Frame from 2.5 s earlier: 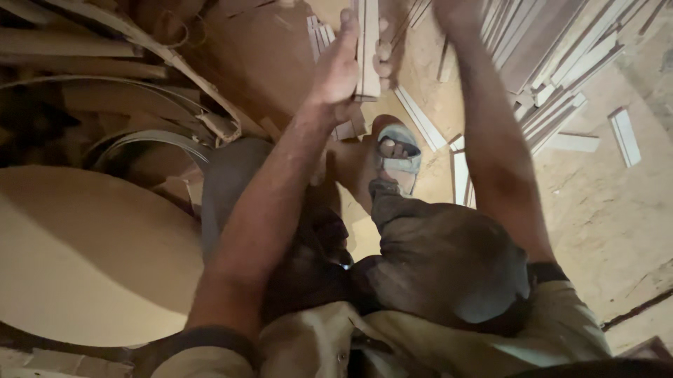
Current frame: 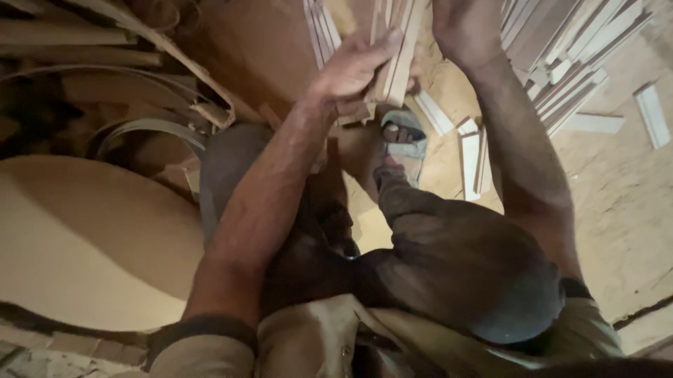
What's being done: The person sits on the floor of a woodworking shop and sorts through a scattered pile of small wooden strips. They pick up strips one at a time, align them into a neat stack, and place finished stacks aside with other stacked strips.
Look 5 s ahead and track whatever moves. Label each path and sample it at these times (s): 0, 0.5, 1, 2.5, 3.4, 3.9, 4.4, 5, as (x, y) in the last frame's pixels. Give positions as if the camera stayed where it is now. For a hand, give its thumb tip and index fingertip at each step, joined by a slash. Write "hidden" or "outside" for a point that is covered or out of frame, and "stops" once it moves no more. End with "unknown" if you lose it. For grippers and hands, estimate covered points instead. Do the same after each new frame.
large stack of wooden strips: (328, 40) (328, 40) (341, 62) (330, 38) stops
bundle of wooden strips: (397, 47) (393, 50) (362, 58) hidden hidden hidden hidden hidden
bundle of wooden strips: hidden hidden hidden hidden (389, 26) (382, 28) (424, 18) (387, 31)
pale wooden strip: hidden hidden hidden hidden hidden outside (442, 57) hidden
left hand: (396, 37)/(413, 47) (358, 16)/(363, 29) (309, 23)/(319, 34) (356, 46)/(361, 49) (384, 52)/(389, 45) (371, 25)/(385, 30) (399, 43)/(426, 65) (372, 16)/(391, 16)

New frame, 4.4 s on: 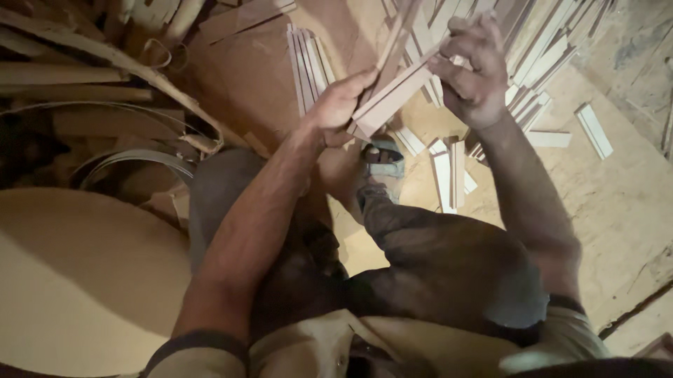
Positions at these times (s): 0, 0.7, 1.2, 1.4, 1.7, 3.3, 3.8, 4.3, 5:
bundle of wooden strips: (391, 53) (361, 65) (361, 67) (382, 94) (356, 66) (362, 90) (367, 96) (368, 106) (371, 90)
pale wooden strip: hidden (418, 49) (437, 82) (394, 89) hidden hidden hidden hidden hidden
pale wooden strip: hidden hidden hidden hidden hidden hidden (469, 112) (377, 108) hidden
left hand: (372, 74)/(397, 92) (347, 52)/(363, 52) (360, 66)/(367, 59) (372, 79)/(386, 88) (353, 52)/(367, 60) (347, 71)/(378, 66) (363, 72)/(385, 73) (363, 74)/(387, 78) (373, 79)/(379, 62)
right hand: (436, 68)/(430, 60) (420, 74)/(433, 56) (479, 54)/(465, 49) (448, 54)/(423, 47) (405, 60)/(419, 47) unknown

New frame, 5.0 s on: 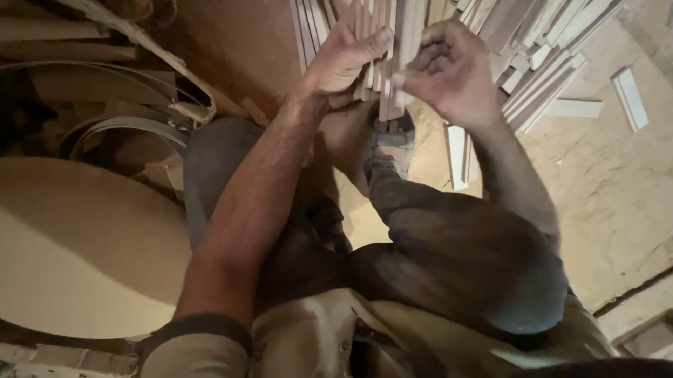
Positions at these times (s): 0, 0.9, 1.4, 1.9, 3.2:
bundle of wooden strips: (381, 50) (420, 42) (409, 54) hidden hidden
left hand: (384, 37)/(392, 17) (404, 78)/(408, 0) (393, 80)/(400, 13) (309, 31)/(294, 15) (338, 7)/outside
right hand: (405, 75)/(423, 49) (400, 78)/(408, 42) (389, 77)/(399, 37) (371, 46)/(385, 40) (400, 0)/outside

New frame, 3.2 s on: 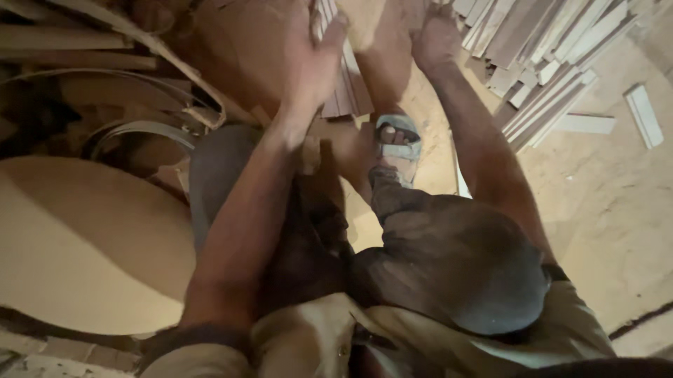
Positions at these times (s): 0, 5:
left hand: (344, 22)/outside (371, 10)/(391, 21)
right hand: (407, 16)/outside outside

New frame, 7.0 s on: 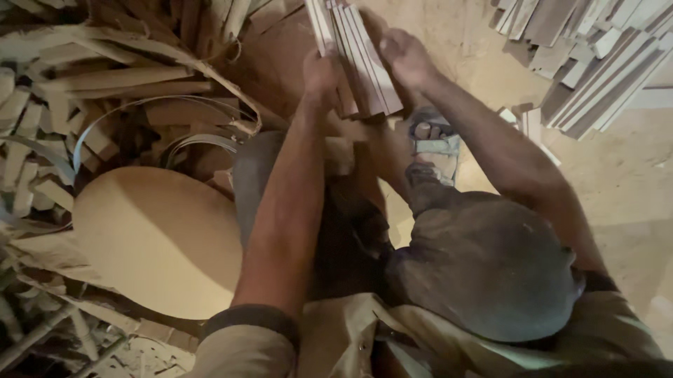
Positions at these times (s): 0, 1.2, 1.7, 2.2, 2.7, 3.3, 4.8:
large stack of wooden strips: (363, 58) (363, 45) outside outside outside stops
bundle of wooden strips: hidden hidden hidden hidden hidden (438, 88) (456, 16)
left hand: (334, 37)/(344, 40) (350, 11)/(362, 7) outside outside outside/(386, 0) (452, 95)/(450, 82) (450, 43)/(435, 28)
right hand: (369, 31)/(373, 18) (368, 36)/(362, 32) outside outside (488, 4)/outside outside (460, 44)/(449, 31)

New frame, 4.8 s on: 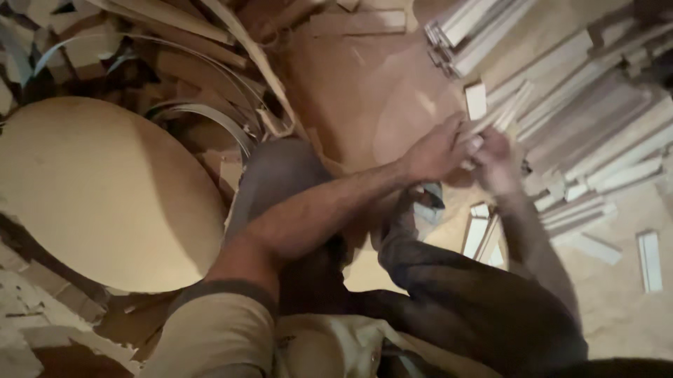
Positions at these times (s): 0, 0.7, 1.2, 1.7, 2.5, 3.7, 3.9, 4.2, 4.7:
bundle of wooden strips: (486, 124) (458, 143) (465, 142) (465, 150) (437, 141) (437, 128) (437, 133) (445, 161) (440, 135)
pale wooden strip: hidden (481, 117) (482, 141) (500, 185) hidden hidden hidden hidden hidden
pale wooden strip: hidden hidden hidden hidden hidden (536, 123) (536, 138) (465, 173) hidden
left hand: (472, 143)/(464, 122) (467, 138)/(471, 132) (472, 151)/(468, 155) (465, 146)/(475, 149) (441, 115)/(454, 132) (444, 121)/(444, 128) (440, 118)/(448, 130) (453, 142)/(466, 164) (447, 118)/(456, 141)
right hand: (475, 143)/(471, 127) (473, 150)/(489, 138) (485, 166)/(498, 159) (541, 173)/(547, 160) (460, 149)/(489, 145) (518, 136)/(532, 141) (545, 179)/(547, 169) (527, 167)/(529, 166) (525, 94)/(538, 95)

